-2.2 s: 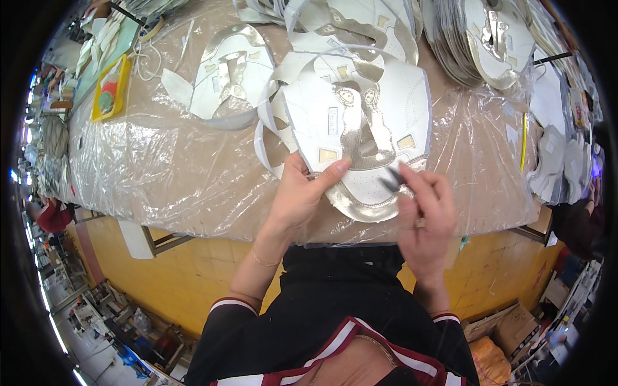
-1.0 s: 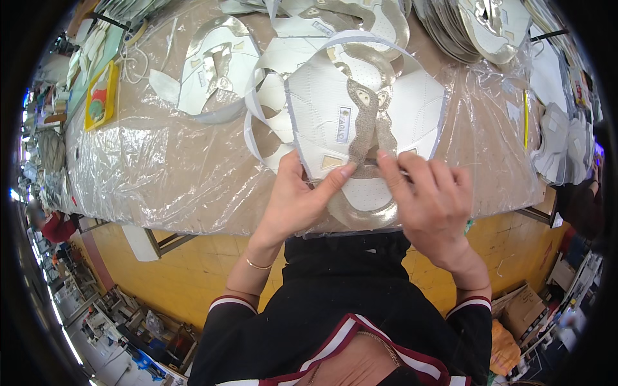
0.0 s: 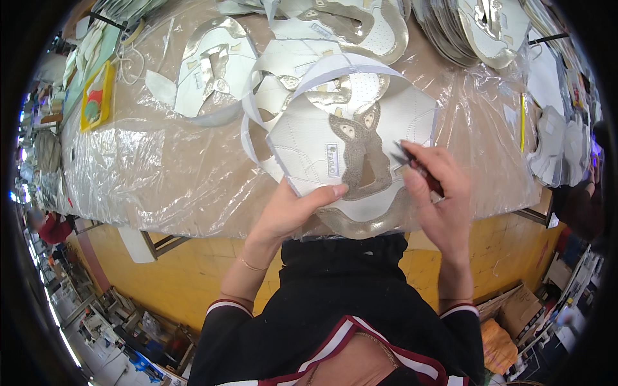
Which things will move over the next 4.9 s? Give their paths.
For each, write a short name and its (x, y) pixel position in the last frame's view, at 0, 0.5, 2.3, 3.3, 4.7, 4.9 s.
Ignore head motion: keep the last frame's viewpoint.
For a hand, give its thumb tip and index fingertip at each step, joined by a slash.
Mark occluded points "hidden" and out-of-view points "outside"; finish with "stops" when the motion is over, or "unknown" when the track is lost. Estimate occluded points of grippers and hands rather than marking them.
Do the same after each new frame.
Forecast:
white and gold shoe upper: (359, 152) (367, 157) (356, 176) (358, 188) (361, 128) (383, 105)
thread snips with dark blades: (417, 167) (395, 181) (391, 178) (383, 185) (415, 116) (438, 110)
left hand: (341, 182)/(337, 154) (350, 186)/(343, 161) (336, 171)/(340, 153) (347, 182)/(351, 161) (327, 61)/(352, 84) (345, 71)/(361, 82)
right hand: (403, 174)/(403, 147) (385, 187)/(389, 157) (385, 186)/(388, 160) (393, 185)/(376, 192) (390, 108)/(394, 115) (406, 92)/(406, 108)

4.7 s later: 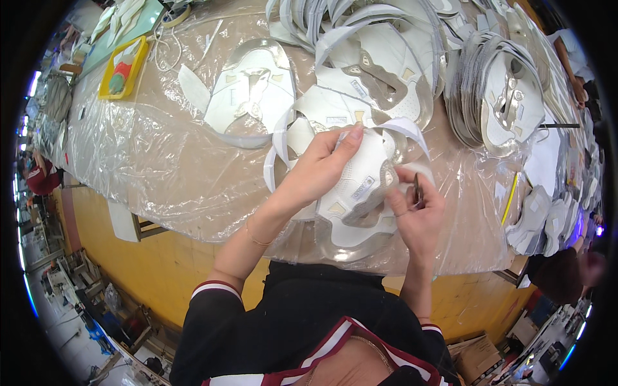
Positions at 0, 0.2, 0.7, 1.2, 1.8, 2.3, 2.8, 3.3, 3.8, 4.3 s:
white and gold shoe upper: (372, 191) (394, 176) (363, 209) (370, 203) (361, 202) (360, 202) (363, 202) (355, 214) (363, 217) (367, 219)
thread snips with dark blades: (417, 191) (436, 190) (386, 186) (401, 181) (375, 188) (376, 188) (398, 200) (364, 197) (378, 197) (381, 195)
left hand: (362, 130)/(373, 150) (374, 144)/(382, 151) (367, 160)/(357, 186) (358, 179)/(364, 168) (358, 177)/(356, 173) (360, 174)/(355, 171) (342, 195)/(337, 160) (343, 202)/(351, 188) (361, 205)/(371, 188) (365, 201)/(370, 187)
right hand: (399, 180)/(400, 185) (415, 169)/(411, 181) (381, 188)/(386, 175) (387, 183)/(384, 180) (377, 200)/(382, 180) (375, 198)/(380, 180) (388, 200)/(396, 181) (361, 206)/(373, 185) (374, 205)/(387, 190) (378, 203)/(388, 187)

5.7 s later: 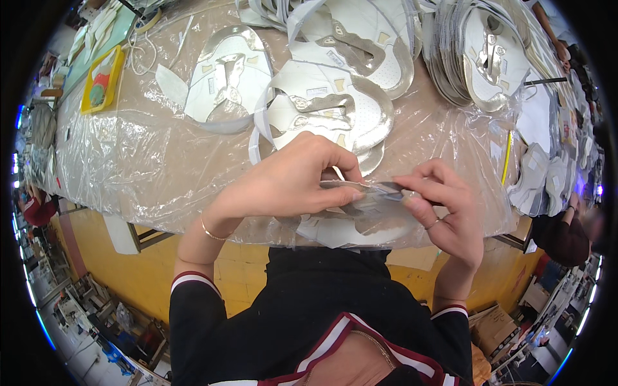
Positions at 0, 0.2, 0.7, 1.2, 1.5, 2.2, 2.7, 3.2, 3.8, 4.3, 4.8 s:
white and gold shoe upper: (367, 210) (365, 215) (366, 216) (362, 218) (362, 218) (354, 219) (348, 219) (347, 217) (346, 207) (334, 202) (329, 202)
thread snips with dark blades: (396, 191) (394, 198) (399, 192) (382, 196) (380, 196) (398, 216) (387, 226) (391, 223) (391, 207) (404, 206) (385, 221)
left hand: (352, 194)/(354, 188) (355, 203)/(353, 194) (353, 203)/(351, 196) (354, 206)/(351, 199) (353, 204)/(350, 197) (326, 214)/(339, 206) (321, 217)/(334, 210) (314, 217)/(327, 209) (315, 206)/(328, 199) (296, 199)/(304, 191) (292, 197)/(300, 188)
right hand: (408, 202)/(403, 178) (397, 206)/(386, 186) (398, 202)/(391, 184) (389, 208)/(383, 185) (389, 205)/(383, 182) (405, 225)/(385, 209) (390, 235)/(373, 217) (392, 230)/(378, 210) (391, 218)/(378, 202) (404, 215)/(389, 194) (390, 231)/(377, 207)

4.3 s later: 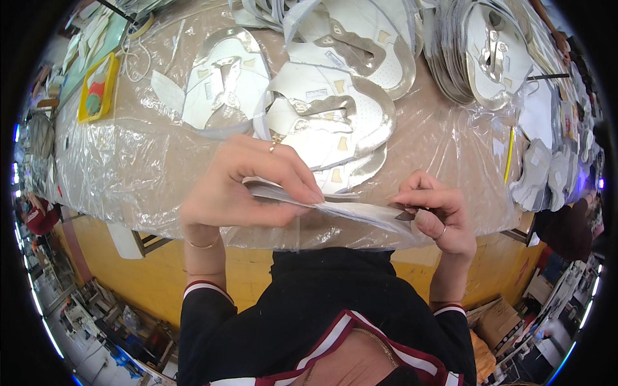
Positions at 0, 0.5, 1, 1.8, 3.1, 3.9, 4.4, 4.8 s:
white and gold shoe upper: (338, 212) (332, 212) (334, 209) (336, 212) (349, 203) (361, 213) (357, 210) (355, 211)
thread snips with dark blades: (408, 212) (389, 228) (396, 217) (397, 212) (407, 193) (418, 196) (408, 191) (400, 187)
left hand: (300, 210)/(307, 203) (295, 207)/(303, 199) (291, 205)/(302, 195) (293, 204)/(301, 193) (364, 175)/(368, 168) (366, 193)/(369, 186) (373, 183)/(378, 179) (376, 184)/(381, 181)
right hand: (408, 221)/(393, 200) (394, 237)/(381, 214) (399, 228)/(388, 207) (402, 225)/(390, 202) (397, 186)/(396, 164) (402, 209)/(427, 169) (396, 205)/(411, 178) (391, 200)/(405, 175)

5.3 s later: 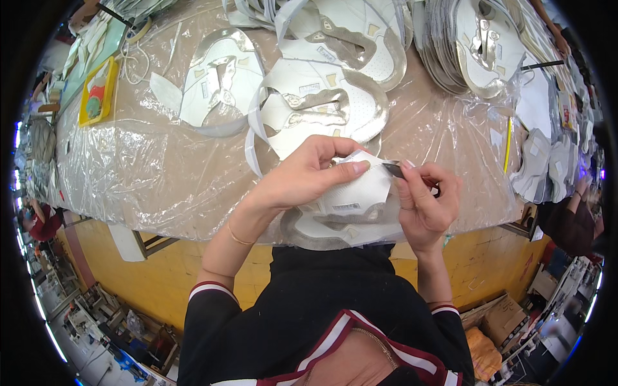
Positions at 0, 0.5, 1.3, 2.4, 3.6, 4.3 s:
white and gold shoe upper: (348, 201) (352, 197) (351, 210) (356, 169) (369, 170) (348, 169)
thread snips with dark blades: (398, 172) (445, 175) (430, 198) (447, 157) (457, 188) (420, 177)
left hand: (366, 168)/(371, 166) (333, 147)/(344, 135) (367, 168)/(367, 185) (289, 114)/(353, 116) (347, 141)/(354, 129) (376, 187)/(377, 181)
right hand: (391, 182)/(402, 163) (410, 172)/(421, 148) (400, 199)/(389, 200) (424, 156)/(413, 132) (427, 174)/(433, 151) (414, 185)/(426, 163)

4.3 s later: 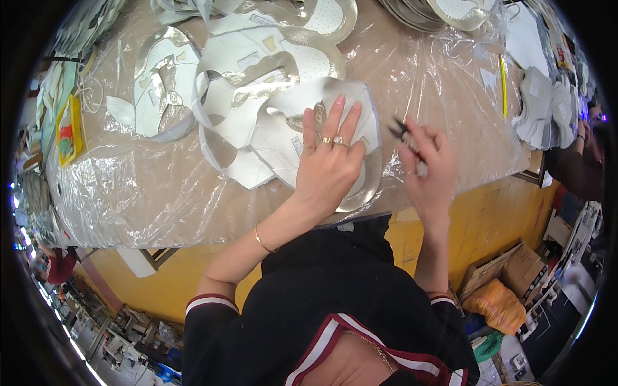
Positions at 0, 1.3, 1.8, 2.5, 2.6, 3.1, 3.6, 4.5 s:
white and gold shoe upper: (319, 140) (314, 140) (315, 138) (315, 138) (316, 138) (321, 139) (329, 192) (332, 196)
thread snips with dark blades: (404, 135) (380, 150) (380, 156) (377, 157) (371, 160) (409, 159) (437, 182) (408, 179)
left hand: (354, 154)/(354, 147) (357, 144)/(357, 141) (354, 156)/(354, 146) (346, 152)/(344, 151) (345, 152)/(343, 150) (345, 140)/(342, 133) (378, 170)/(368, 148) (377, 172)/(365, 149)
right hand: (398, 145)/(407, 117) (382, 160)/(385, 141) (380, 170)/(384, 147) (377, 170)/(380, 147) (374, 172)/(375, 150) (397, 164)/(411, 143) (411, 185)/(405, 162) (408, 190)/(404, 167)

